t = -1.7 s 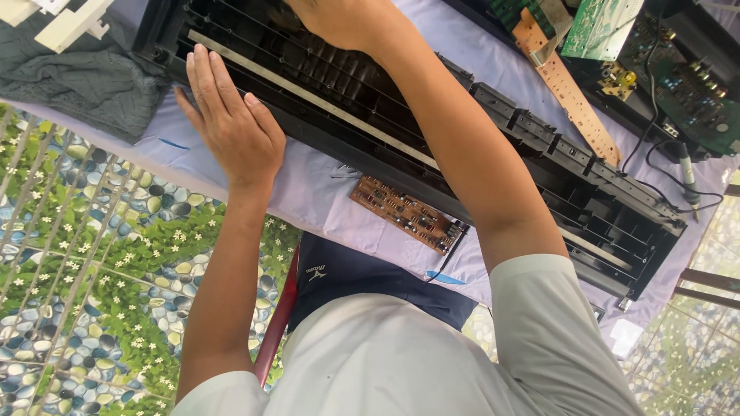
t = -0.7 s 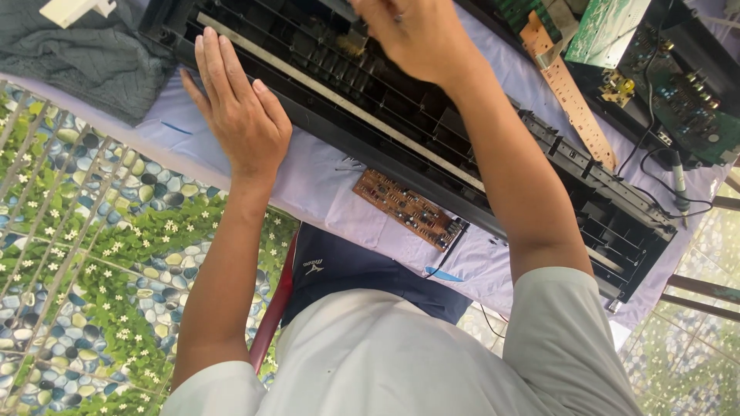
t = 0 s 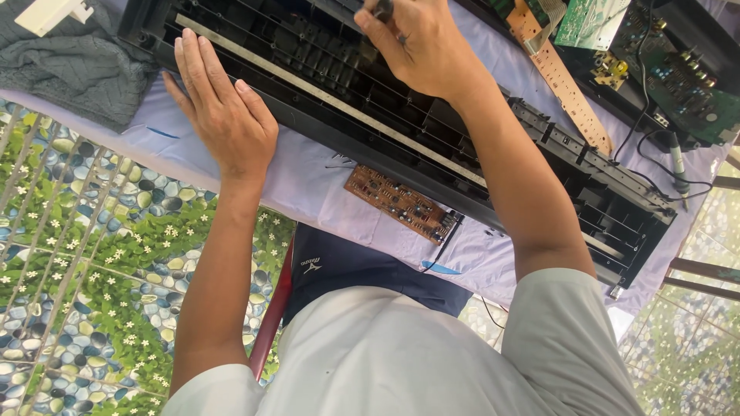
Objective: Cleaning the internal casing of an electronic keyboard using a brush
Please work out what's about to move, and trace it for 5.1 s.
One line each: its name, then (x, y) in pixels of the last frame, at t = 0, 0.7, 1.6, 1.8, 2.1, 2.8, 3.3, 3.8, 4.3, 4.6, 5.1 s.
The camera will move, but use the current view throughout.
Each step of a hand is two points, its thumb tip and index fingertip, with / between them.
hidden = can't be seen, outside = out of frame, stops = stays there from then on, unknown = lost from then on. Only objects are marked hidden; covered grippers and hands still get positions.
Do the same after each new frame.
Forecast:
small black-handled paintbrush: (377, 16) (408, 48) (423, 46) (426, 52) (431, 40) (453, 78) (470, 82) (486, 94) (500, 105) (503, 108) (508, 117)
right hand: (366, 12)/(382, 25) (399, 39)/(406, 48) (416, 34)/(417, 50) (417, 38)/(417, 52) (414, 38)/(430, 59) (455, 64)/(451, 76) (464, 68)/(459, 84) (491, 78)/(486, 90) (497, 90)/(490, 104) (498, 94)/(493, 107) (514, 105)/(508, 115)

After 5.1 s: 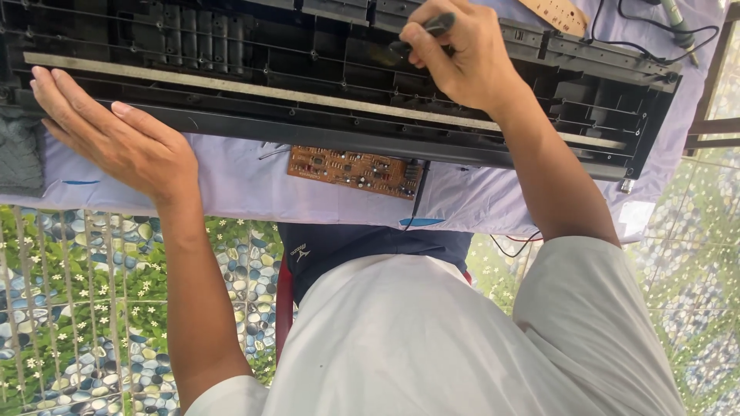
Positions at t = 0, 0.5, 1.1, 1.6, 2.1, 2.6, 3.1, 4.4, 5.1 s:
small black-handled paintbrush: (416, 38) (443, 40) (462, 53) (513, 47) (488, 55) (517, 58) (550, 64) (591, 90) (611, 98)
left hand: (110, 110)/(57, 72) (108, 109)/(59, 71) (110, 110)/(61, 71) (109, 109)/(61, 70) (115, 107)/(67, 68) (115, 112)/(68, 73) (112, 113)/(69, 77) (118, 117)/(75, 96) (125, 119)/(96, 101)
right hand: (416, 21)/(417, 35) (433, 34)/(438, 46) (449, 53)/(452, 60) (522, 27)/(505, 42) (484, 45)/(483, 59) (525, 43)/(514, 58) (546, 50)/(536, 66) (615, 71)/(602, 83) (656, 76)/(631, 91)

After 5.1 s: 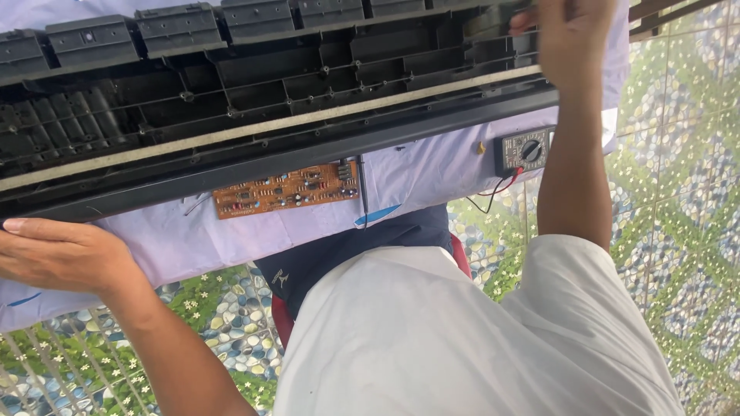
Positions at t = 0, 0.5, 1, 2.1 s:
small black-handled paintbrush: (509, 18) (544, 16) hidden (555, 39)
left hand: (13, 228)/outside (9, 229)/outside (14, 228)/outside (21, 235)/(6, 233)
right hand: outside/(527, 2) outside/(550, 5) outside/(567, 11) (556, 17)/(544, 41)

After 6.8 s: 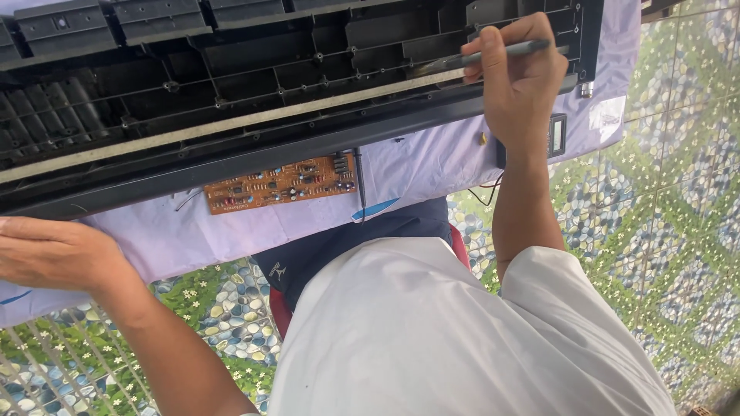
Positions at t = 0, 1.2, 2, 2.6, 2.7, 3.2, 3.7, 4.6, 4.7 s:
small black-handled paintbrush: (476, 57) (405, 80) (117, 171) (142, 163) (163, 157) (228, 122) (261, 111) (306, 101) (307, 98)
right hand: (482, 35)/(484, 50) (393, 69)/(402, 75) (117, 168)/(136, 165) (126, 174)/(135, 161) (143, 171)/(154, 159) (193, 147)/(210, 132) (240, 134)/(250, 122) (280, 116)/(292, 107) (282, 116)/(293, 107)

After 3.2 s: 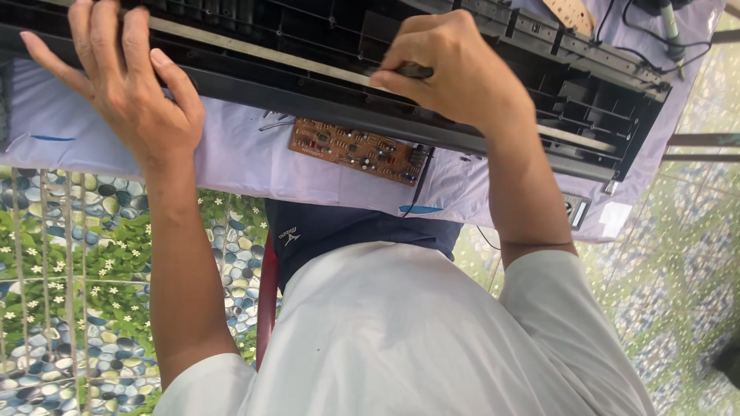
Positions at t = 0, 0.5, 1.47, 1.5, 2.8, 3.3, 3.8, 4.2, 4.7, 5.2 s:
small black-handled paintbrush: (402, 70) (432, 76) (467, 86) (468, 84) (542, 102) (556, 106) (482, 78) (213, 3) outside outside
left hand: (150, 47)/(149, 9) (156, 50)/(154, 14) (161, 48)/(158, 9) (162, 48)/(159, 9) (172, 46)/(169, 5) (170, 50)/(167, 6) (129, 49)/(86, 4) (92, 41)/(14, 10) (69, 37)/outside (68, 40)/outside
right hand: (362, 77)/(378, 72) (403, 86)/(415, 80) (440, 87)/(452, 85) (440, 89)/(452, 86) (509, 105)/(517, 100) (513, 104)/(522, 104) (466, 64)/(465, 90) (186, 1)/(201, 12) outside outside

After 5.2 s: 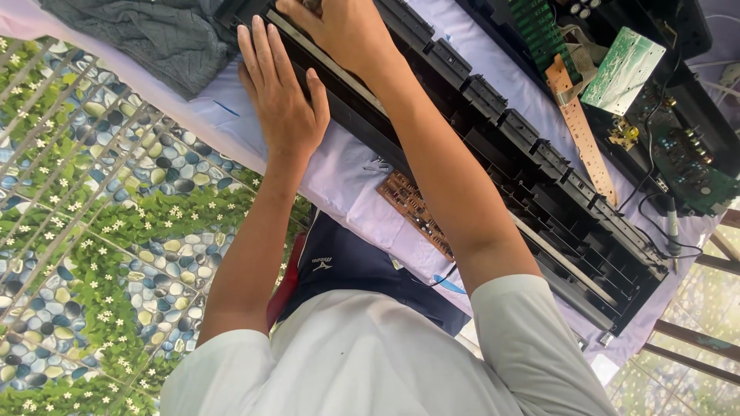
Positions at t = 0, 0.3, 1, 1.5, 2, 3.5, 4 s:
black plastic keyboard casing: (468, 129) (468, 129) (468, 129) (468, 129) (468, 129) (456, 150) (487, 154)
small black-handled paintbrush: (312, 6) (340, 19) (353, 35) (370, 48) (425, 100) hidden hidden
left hand: (309, 69)/(273, 28) (310, 69)/(272, 26) (310, 69)/(276, 27) (307, 69)/(274, 27) (310, 69)/(277, 29) (274, 64)/(225, 41) (284, 51)/(271, 19)
right hand: outside/(316, 15) (313, 22)/(337, 40) (325, 33)/(344, 50) (346, 48)/(357, 60) (398, 93)/(413, 108) unknown

